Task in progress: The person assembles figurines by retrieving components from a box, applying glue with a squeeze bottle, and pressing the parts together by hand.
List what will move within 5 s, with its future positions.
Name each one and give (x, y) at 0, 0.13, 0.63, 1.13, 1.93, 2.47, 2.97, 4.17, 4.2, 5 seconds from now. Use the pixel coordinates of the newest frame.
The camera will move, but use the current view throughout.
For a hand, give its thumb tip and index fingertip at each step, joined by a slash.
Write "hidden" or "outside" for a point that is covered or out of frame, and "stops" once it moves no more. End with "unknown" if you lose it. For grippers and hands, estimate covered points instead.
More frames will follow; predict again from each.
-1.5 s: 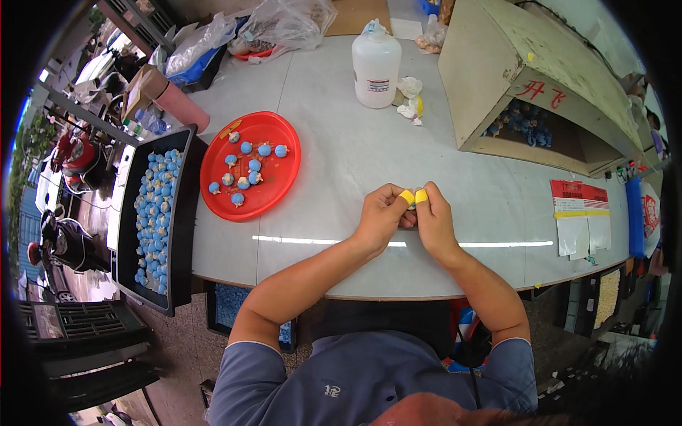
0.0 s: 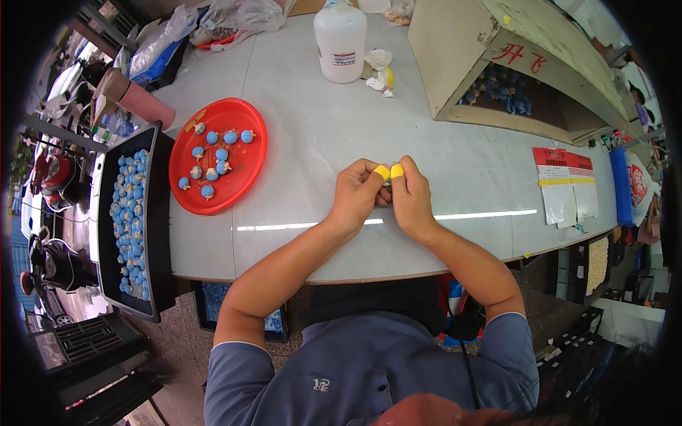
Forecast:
blue figurine head: (388, 180) (387, 179) (385, 165) (389, 165) (384, 172) (385, 170) (384, 173) (384, 169) (383, 168) (383, 163)
left hand: (387, 166)/(389, 173) (386, 166)/(389, 172) (379, 160)/(383, 163) (378, 161)/(382, 160) (377, 173)/(382, 168) (379, 170)/(382, 166) (378, 173)/(381, 170) (380, 170)/(382, 166) (379, 169)/(381, 166) (375, 156)/(379, 155)
right hand: (397, 166)/(399, 177) (396, 166)/(399, 176) (394, 160)/(391, 166) (399, 158)/(392, 157) (395, 176)/(394, 171) (393, 170)/(392, 167) (393, 174)/(393, 171) (394, 172)/(391, 167) (393, 171)/(390, 167) (390, 163)/(387, 160)

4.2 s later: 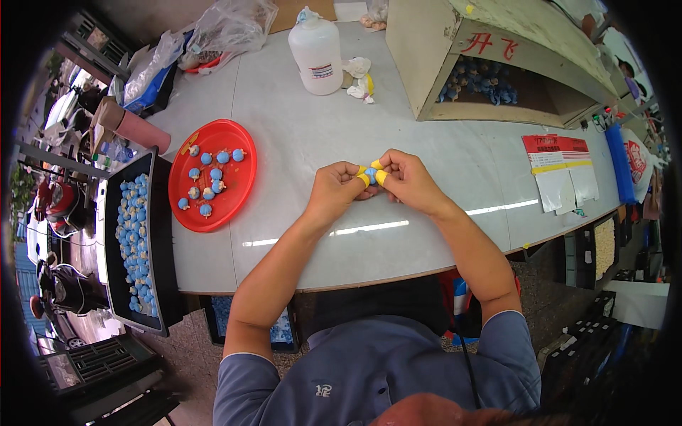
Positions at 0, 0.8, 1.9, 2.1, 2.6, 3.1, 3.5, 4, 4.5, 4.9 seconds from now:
left hand: (366, 176)/(369, 172) (361, 164)/(366, 162) (174, 219)/(149, 212) (169, 228)/(154, 226) (147, 229)/(145, 225) unknown
right hand: (381, 176)/(377, 172) (377, 169)/(373, 166) (378, 160)/(374, 158) (378, 160)/(375, 158) (376, 165)/(374, 161) (375, 174)/(375, 168) (379, 182)/(380, 175) stops

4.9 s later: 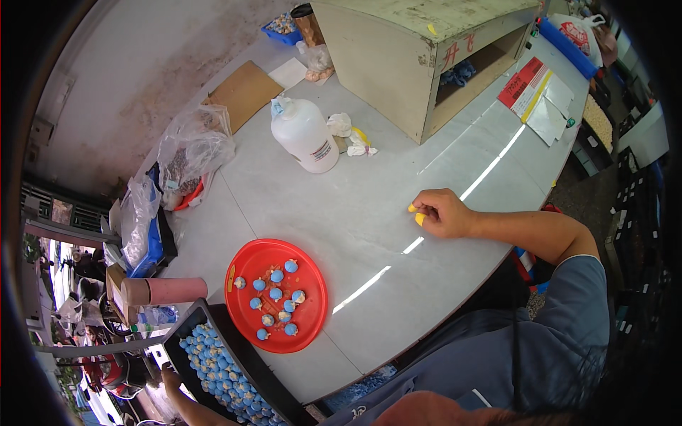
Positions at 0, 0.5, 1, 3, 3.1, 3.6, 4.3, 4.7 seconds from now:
small black device: hidden hidden hidden hidden (154, 351) (141, 340) (135, 315) hidden
left hand: (154, 341)/(146, 330) (181, 304)/(173, 293) (184, 309)/(177, 298) (168, 351)/(159, 344) (165, 356)/(153, 349) (153, 343)/(124, 331) (144, 301)/(124, 299) (143, 292)/(131, 287)

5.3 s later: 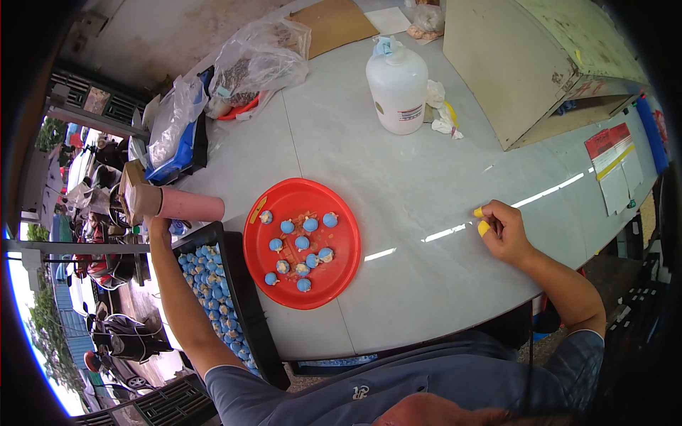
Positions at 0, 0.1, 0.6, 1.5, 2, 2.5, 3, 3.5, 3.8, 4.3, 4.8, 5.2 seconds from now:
left hand: (163, 196)/(159, 191) (166, 198)/(161, 193) (179, 214)/(163, 205) (188, 225)/(181, 208) (194, 227)/(186, 198) (203, 226)/(197, 202) (204, 224)/(203, 204) (204, 224)/(206, 207) (207, 224)/(211, 207) (195, 219)/(193, 202) (219, 219)/(191, 186) (465, 209)/(453, 189)

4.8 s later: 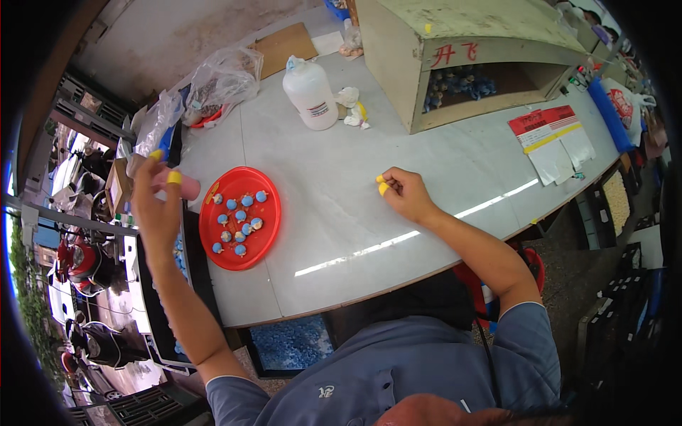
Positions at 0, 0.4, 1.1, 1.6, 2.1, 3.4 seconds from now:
left hand: (177, 179)/(163, 156) (370, 183)/(360, 168) (377, 177)/(369, 167) (365, 174)/(360, 169) (346, 175)/(345, 169) (381, 189)/(378, 180)
right hand: (382, 187)/(383, 184) (414, 197)/(411, 189) (446, 184)/(443, 176) (436, 183)/(433, 176) (432, 185)/(430, 179) (443, 107)/(448, 95)

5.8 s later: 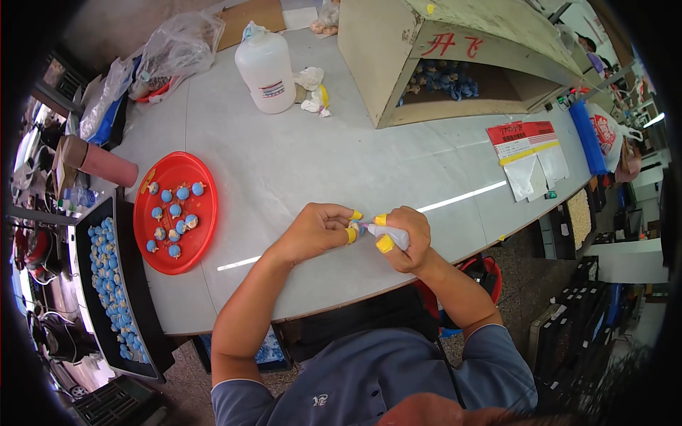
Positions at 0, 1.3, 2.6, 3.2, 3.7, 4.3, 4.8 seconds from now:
small glue squeeze bottle: (390, 235) (382, 243) (382, 244) (381, 243) (383, 244) (386, 244) (445, 209)
left hand: (355, 234)/(360, 220) (351, 226)/(353, 215) (351, 227)/(352, 217) (351, 229)/(352, 219) (350, 228)/(351, 218) (350, 226)/(351, 216) (347, 218)/(349, 207)
right hand: (379, 236)/(384, 224) (370, 241)/(378, 229) (373, 240)/(379, 229) (371, 240)/(377, 228) (375, 241)/(379, 229) (374, 240)/(381, 228) (437, 213)/(446, 196)

